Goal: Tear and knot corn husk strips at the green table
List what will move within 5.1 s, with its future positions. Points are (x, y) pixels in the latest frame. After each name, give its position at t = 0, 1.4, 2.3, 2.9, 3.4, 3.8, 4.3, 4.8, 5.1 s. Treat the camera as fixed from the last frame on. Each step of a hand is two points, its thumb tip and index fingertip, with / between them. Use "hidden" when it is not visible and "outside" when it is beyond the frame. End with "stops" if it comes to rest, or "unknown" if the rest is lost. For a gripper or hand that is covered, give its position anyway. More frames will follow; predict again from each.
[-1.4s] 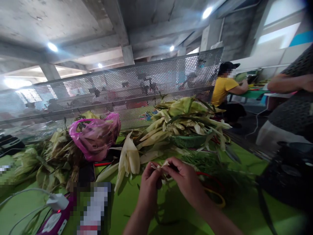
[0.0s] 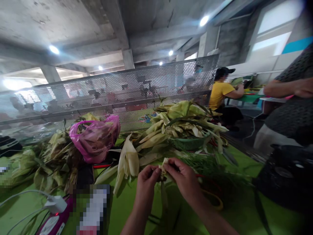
folded corn husk bundle: (163, 170) (158, 167) (161, 172) (133, 163) (138, 164) (143, 166) (163, 170) (139, 162) (150, 166)
thin green tying strip: hidden hidden hidden hidden hidden (181, 142) (154, 158) (142, 167) (147, 163)
left hand: (161, 168)/(162, 170) (158, 166)/(158, 170) (162, 169)/(161, 174) (134, 159)/(132, 160) (138, 160)/(137, 161) (144, 162)/(144, 165) (164, 168)/(165, 172) (138, 157)/(138, 161) (151, 164)/(152, 167)
right hand: (164, 163)/(164, 166) (161, 168)/(161, 168) (163, 167)/(164, 169) (191, 161)/(186, 161) (189, 152)/(189, 153) (185, 144)/(187, 143) (152, 154)/(150, 147) (190, 160)/(187, 156) (155, 172)/(150, 164)

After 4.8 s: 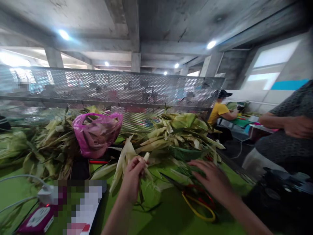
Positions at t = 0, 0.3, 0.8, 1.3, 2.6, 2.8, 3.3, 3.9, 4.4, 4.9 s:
folded corn husk bundle: (144, 164) (154, 170) (154, 171) (161, 175) (159, 176) (169, 183) (162, 184) (157, 174) (165, 184) (156, 173)
thin green tying strip: (147, 169) (152, 166) (162, 173) (164, 176) hidden hidden hidden hidden hidden (161, 172)
left hand: (145, 159)/(143, 163) (158, 167)/(156, 170) (157, 169)/(155, 170) (164, 173)/(160, 177) (158, 174)/(156, 178) (166, 186)/(165, 189) (159, 181)/(158, 186) (158, 170)/(154, 175) (161, 183)/(162, 186) (158, 169)/(156, 172)
right hand: (191, 170)/(188, 165) (159, 176)/(153, 168) (168, 171)/(165, 171) (166, 172)/(164, 173) (164, 180)/(163, 185) (167, 176)/(167, 179) (165, 180)/(163, 186) (161, 178)/(159, 182) (163, 177)/(163, 181) (167, 172)/(164, 173)

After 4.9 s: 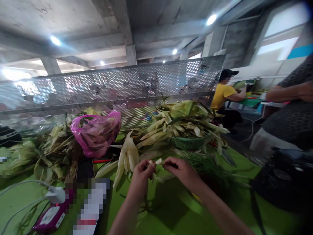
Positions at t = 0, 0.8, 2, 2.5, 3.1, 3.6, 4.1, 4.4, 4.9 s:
folded corn husk bundle: (155, 166) (145, 163) (145, 162) (146, 162) (145, 165) (148, 164) (152, 166) (153, 166) (157, 172)
red and yellow handled scissors: (195, 194) (186, 183) (189, 182) (185, 182) (203, 189) stops
thin green tying strip: (160, 165) (151, 176) (151, 172) (151, 172) hidden hidden (155, 165) (156, 164) hidden
left hand: (156, 163)/(155, 166) (146, 158)/(146, 161) (147, 158)/(147, 161) (148, 159)/(148, 161) (146, 159)/(145, 161) (148, 161)/(148, 162) (153, 162)/(152, 164) (153, 163)/(153, 165) (156, 169)/(156, 169)
right hand: (166, 164)/(164, 165) (202, 195)/(190, 184) (189, 187)/(181, 169) (186, 182)/(177, 170) (178, 171)/(170, 165) (148, 166)/(149, 163) (156, 167)/(158, 169) (160, 161)/(163, 164) (157, 166)/(158, 164)

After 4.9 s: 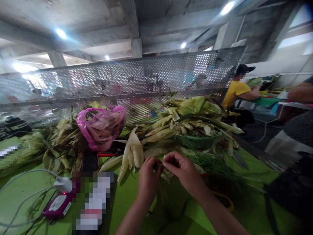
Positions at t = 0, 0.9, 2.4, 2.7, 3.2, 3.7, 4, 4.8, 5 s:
folded corn husk bundle: (163, 170) (160, 166) (165, 180) stops
left hand: (162, 166)/(162, 166) (159, 160)/(158, 165) (161, 167)/(155, 165) (162, 168)/(160, 166) (164, 166)/(160, 167) (162, 165)/(158, 166) (160, 166)/(156, 166) (157, 167)/(161, 164) (157, 166)/(162, 164)
right hand: (164, 164)/(165, 162) (165, 164)/(164, 167) (164, 167)/(163, 163) (164, 166)/(163, 164) (167, 160)/(162, 158) (165, 164)/(164, 165) (165, 168)/(163, 169) (163, 168)/(160, 163) (163, 167)/(160, 163)

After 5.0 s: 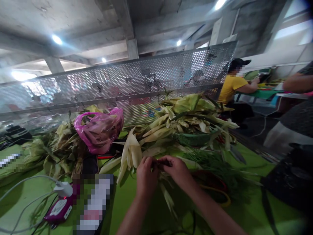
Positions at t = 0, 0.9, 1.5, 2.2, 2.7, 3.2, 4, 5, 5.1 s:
folded corn husk bundle: (163, 177) (162, 175) (158, 168) (161, 167) (163, 171) (159, 171) (162, 170) (158, 169) (158, 169)
left hand: (154, 165)/(159, 163) (155, 164)/(159, 164) (152, 162)/(150, 163) (160, 163)/(158, 164) (161, 164)/(160, 167) (159, 163)/(153, 162) (160, 162)/(157, 163) (158, 164)/(154, 164) (157, 165)/(154, 164)
right hand: (160, 166)/(157, 162) (163, 165)/(161, 161) (165, 162)/(166, 164) (166, 157)/(169, 156) (165, 155)/(169, 158) (161, 161)/(163, 162) (163, 160)/(159, 158) (163, 165)/(160, 166) (163, 164)/(158, 163)

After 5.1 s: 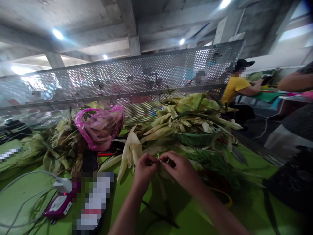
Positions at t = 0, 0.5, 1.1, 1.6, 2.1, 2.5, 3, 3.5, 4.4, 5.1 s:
folded corn husk bundle: (160, 168) (163, 173) (160, 170) (163, 170) (164, 170) (162, 164) (163, 162) (161, 163) (171, 167) (164, 161)
left hand: (159, 164)/(156, 163) (158, 165)/(161, 164) (155, 161)/(160, 159) (158, 160)/(162, 161) (159, 161)/(160, 161) (156, 157)/(155, 158) (158, 159)/(157, 160) (152, 158)/(153, 160) (176, 173)/(171, 169) (167, 161)/(163, 162)
right hand: (165, 163)/(160, 162) (167, 165)/(163, 164) (165, 162)/(163, 161) (165, 160)/(162, 159) (169, 159)/(164, 160) (170, 159)/(165, 159) (169, 155)/(169, 157) (168, 158)/(169, 160) (170, 153)/(171, 160) (168, 155)/(168, 158)

